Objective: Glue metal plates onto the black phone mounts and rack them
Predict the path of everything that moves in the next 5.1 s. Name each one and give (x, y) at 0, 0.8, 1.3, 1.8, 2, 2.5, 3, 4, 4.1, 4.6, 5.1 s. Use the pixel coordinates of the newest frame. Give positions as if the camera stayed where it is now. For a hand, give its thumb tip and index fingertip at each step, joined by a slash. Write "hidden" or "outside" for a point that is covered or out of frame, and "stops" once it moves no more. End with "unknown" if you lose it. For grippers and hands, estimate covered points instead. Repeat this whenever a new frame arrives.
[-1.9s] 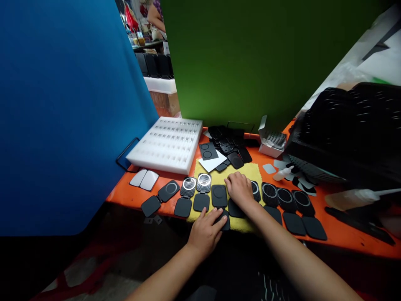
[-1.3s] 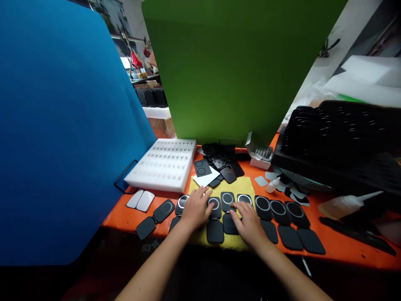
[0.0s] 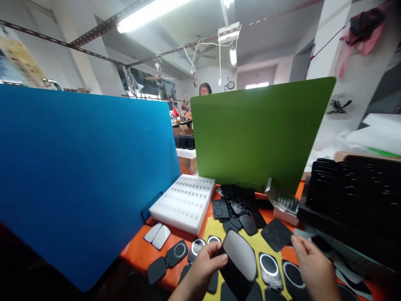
black square cover plate: (276, 235) (229, 270) (214, 246) stops
white adhesive backing sheet: (239, 258) outside (227, 300) (228, 299) (228, 298) (229, 299) (229, 300) outside outside (232, 300) (217, 248)
left hand: (230, 259)/(231, 258) outside (217, 288)/(219, 288) (218, 286)/(220, 288) (218, 285)/(220, 287) (218, 285)/(220, 287) (218, 286)/(220, 287) (219, 285)/(220, 288) (219, 284)/(220, 289) (220, 282)/(217, 291) (219, 264)/(220, 264)
right hand: (288, 239)/(287, 240) (232, 274)/(236, 280) (217, 244)/(221, 250) (217, 243)/(220, 248) (216, 243)/(220, 248) (217, 243)/(221, 248) (217, 244)/(221, 249) (216, 245)/(220, 249) (216, 245)/(220, 249) (225, 229)/(226, 232) (233, 276)/(221, 261)

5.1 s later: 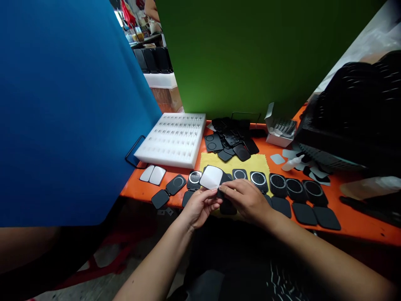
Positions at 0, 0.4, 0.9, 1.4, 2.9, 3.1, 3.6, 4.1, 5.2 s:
black folding phone mount: (192, 188) (192, 188) (192, 188) (193, 190) (250, 226) (252, 225) (254, 225) (254, 224) (257, 223)
black square cover plate: (226, 181) (231, 213) (248, 165) (227, 171) (300, 193) (292, 195) (271, 210) (264, 208) (265, 207)
white adhesive backing sheet: (212, 177) (224, 186) (147, 173) (152, 172) stops
left hand: (217, 190)/(217, 189) (224, 201)/(223, 208) (144, 177)/(143, 181) (190, 215)/(192, 201) (259, 241)/(254, 222) (261, 239)/(255, 220) (262, 239)/(257, 214) stops
right hand: (230, 196)/(219, 188) (238, 210)/(228, 214) (264, 171)/(266, 166) (238, 169)/(244, 163) (294, 191)/(291, 185) (286, 195)/(285, 189) (262, 206)/(262, 199) (257, 205)/(258, 199) (257, 205)/(257, 199)

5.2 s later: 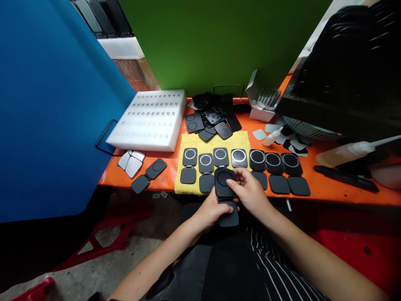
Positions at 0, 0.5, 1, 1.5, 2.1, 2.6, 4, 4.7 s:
black folding phone mount: (227, 198) (227, 198) (227, 198) (227, 198) (218, 193) (165, 178) (162, 181) (162, 181)
black folding phone mount: (206, 173) (206, 173) (206, 173) (206, 173) (206, 173) (206, 173) (224, 177) (230, 187)
black square cover plate: (225, 183) (225, 183) (225, 182) (224, 183) (216, 180) (170, 168) stops
left hand: (233, 211)/(230, 189) (233, 211)/(230, 189) (233, 211)/(230, 188) (232, 210)/(229, 189) (228, 196)/(223, 184) (171, 173)/(161, 160) (214, 175)/(213, 166) (205, 168)/(206, 175)
right hand: (229, 181)/(231, 176) (230, 181)/(230, 176) (230, 181)/(230, 176) (229, 181)/(229, 177) (215, 180)/(218, 168) (218, 156)/(213, 155) (228, 156)/(219, 155) (228, 159)/(223, 171)

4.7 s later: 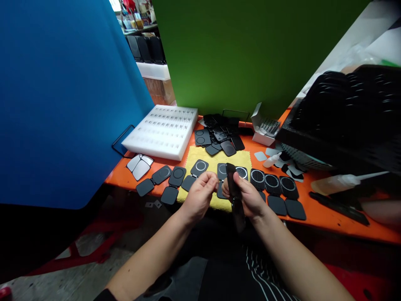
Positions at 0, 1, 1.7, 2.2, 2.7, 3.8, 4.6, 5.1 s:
black folding phone mount: (174, 186) (174, 186) (174, 186) (174, 186) (172, 182) (320, 186) outside outside
black folding phone mount: (195, 175) (195, 175) (205, 179) (209, 179) (208, 180) (212, 176) stops
black folding phone mount: (235, 197) (222, 207) (185, 173) (193, 180) (196, 173) stops
left hand: (217, 177)/(216, 184) (223, 223)/(224, 218) (182, 178)/(187, 179) (192, 185)/(190, 175) (188, 191)/(186, 183) (267, 196)/(266, 200) (343, 168)/(372, 155) (317, 181)/(333, 176)
right hand: (235, 173)/(229, 183) (225, 181)/(218, 178) (197, 187)/(197, 182) (204, 186)/(201, 178) (204, 183)/(200, 173) (372, 184)/(343, 176) outside outside

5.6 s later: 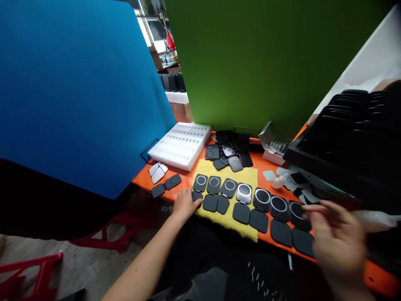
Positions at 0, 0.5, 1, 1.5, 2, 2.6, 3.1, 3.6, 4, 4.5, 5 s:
black folding phone mount: (166, 186) (166, 186) (166, 186) (166, 186) (166, 186) (168, 185) (204, 186) outside outside outside hidden
black folding phone mount: (199, 190) (200, 189) outside outside hidden hidden hidden hidden hidden hidden hidden
left hand: (201, 200)/(193, 187) (198, 189)/(200, 191) (335, 216)/(350, 208) (346, 199)/(384, 180) (262, 193)/(272, 185) (165, 195)/(164, 186) (190, 189)/(194, 188) (332, 214)/(352, 206) (367, 208)/outside (364, 206)/outside (230, 206)/(229, 193)
right hand: (297, 215)/(299, 201) (245, 210)/(243, 195) outside outside unknown

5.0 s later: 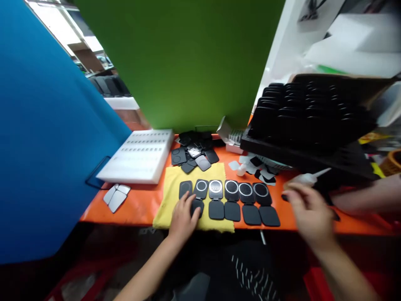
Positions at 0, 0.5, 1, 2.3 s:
black folding phone mount: (185, 196) (178, 201) (159, 196) (346, 133)
left hand: (202, 209)/(199, 196) (183, 210)/(176, 190) (161, 203)/(152, 192) (291, 175)/(303, 163)
right hand: (275, 198)/(273, 189) (204, 205)/(201, 201) (189, 222)/(184, 211) (348, 136)/(344, 140)

